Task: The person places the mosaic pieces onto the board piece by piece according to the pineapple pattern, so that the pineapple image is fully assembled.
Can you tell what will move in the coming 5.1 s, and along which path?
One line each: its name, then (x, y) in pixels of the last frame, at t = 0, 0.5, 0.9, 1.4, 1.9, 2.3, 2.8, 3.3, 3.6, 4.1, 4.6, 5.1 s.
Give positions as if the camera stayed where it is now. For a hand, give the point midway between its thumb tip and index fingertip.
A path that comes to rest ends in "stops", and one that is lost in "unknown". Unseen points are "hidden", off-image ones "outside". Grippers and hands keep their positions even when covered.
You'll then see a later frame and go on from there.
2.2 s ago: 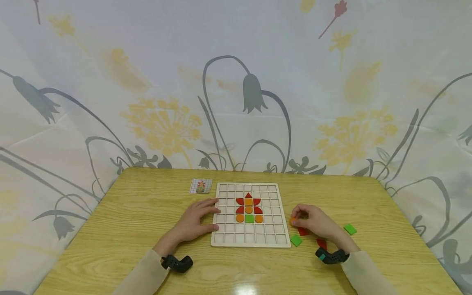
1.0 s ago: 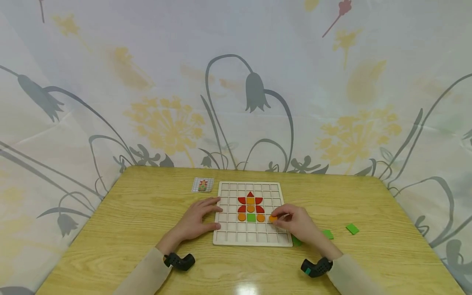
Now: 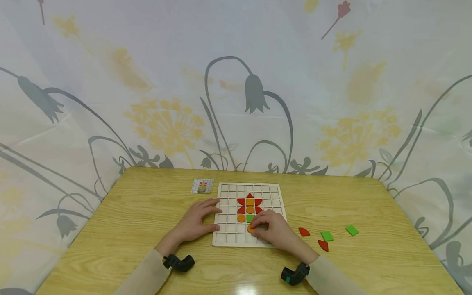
green square mosaic piece: (327, 236) (327, 236) (327, 236) (327, 236) (327, 236) (327, 236) (326, 235) (328, 235) (330, 231) (330, 228) (316, 223) (279, 228)
right hand: (252, 230) (253, 229) (256, 226) (280, 218) (312, 221) (323, 230) (323, 233) (324, 233) (326, 230) (324, 227) (312, 222) (278, 229)

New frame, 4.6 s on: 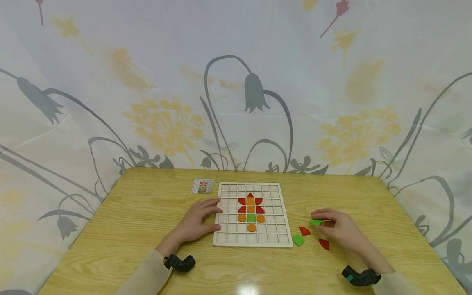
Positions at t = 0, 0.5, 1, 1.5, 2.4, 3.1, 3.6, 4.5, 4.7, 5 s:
green square mosaic piece: (316, 222) (279, 228) (265, 229) stops
right hand: (313, 221) (279, 228) (267, 231) (266, 231) (266, 229) (266, 227) (276, 221) (297, 237) (298, 238) (300, 240)

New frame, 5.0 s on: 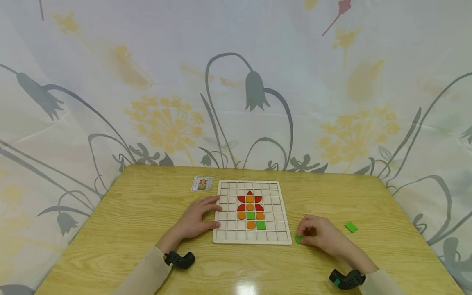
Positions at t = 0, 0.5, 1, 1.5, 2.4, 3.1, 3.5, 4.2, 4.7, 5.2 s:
green square mosaic piece: (299, 239) (298, 231) (282, 229) (259, 229) (243, 225) stops
right hand: (299, 238) (296, 226) (283, 226) (260, 227) (245, 226) (245, 228) (244, 228) (263, 221) (322, 216) (348, 222)

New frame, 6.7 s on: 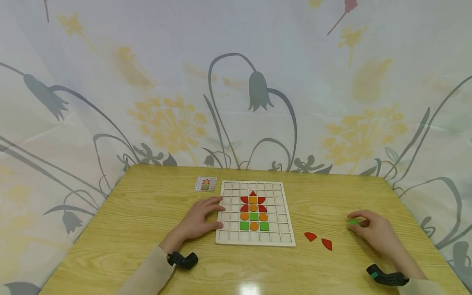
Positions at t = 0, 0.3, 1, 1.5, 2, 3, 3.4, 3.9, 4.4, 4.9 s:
green square mosaic piece: (353, 222) (336, 221) (291, 227) (262, 234) (256, 236) stops
right hand: (347, 220) (332, 219) (291, 226) (265, 235) (258, 238) (259, 237) (263, 232) (294, 222) (311, 230) (309, 231)

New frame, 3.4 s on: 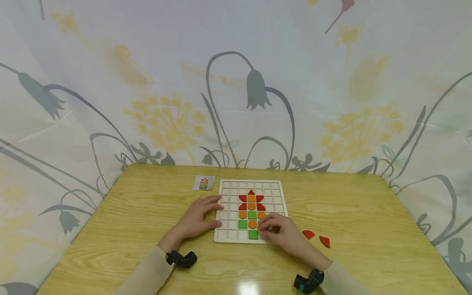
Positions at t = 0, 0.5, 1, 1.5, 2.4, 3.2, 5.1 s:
red quarter-circle mosaic piece: (308, 234) (308, 234) (308, 234) (308, 234) (309, 233) (295, 225) (264, 234)
right hand: (261, 230) (292, 221) (309, 228) (307, 229) (306, 230) (296, 222) (266, 233)

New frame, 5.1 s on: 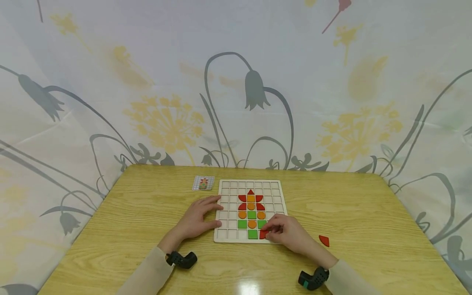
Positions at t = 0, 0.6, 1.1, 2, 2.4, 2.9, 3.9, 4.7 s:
red quarter-circle mosaic piece: (324, 240) (324, 240) (324, 240) (324, 240) (324, 240) (324, 238) (296, 221) (262, 226)
right hand: (266, 233) (263, 232) (276, 227) (321, 235) (322, 238) (322, 238) (296, 220) (263, 225)

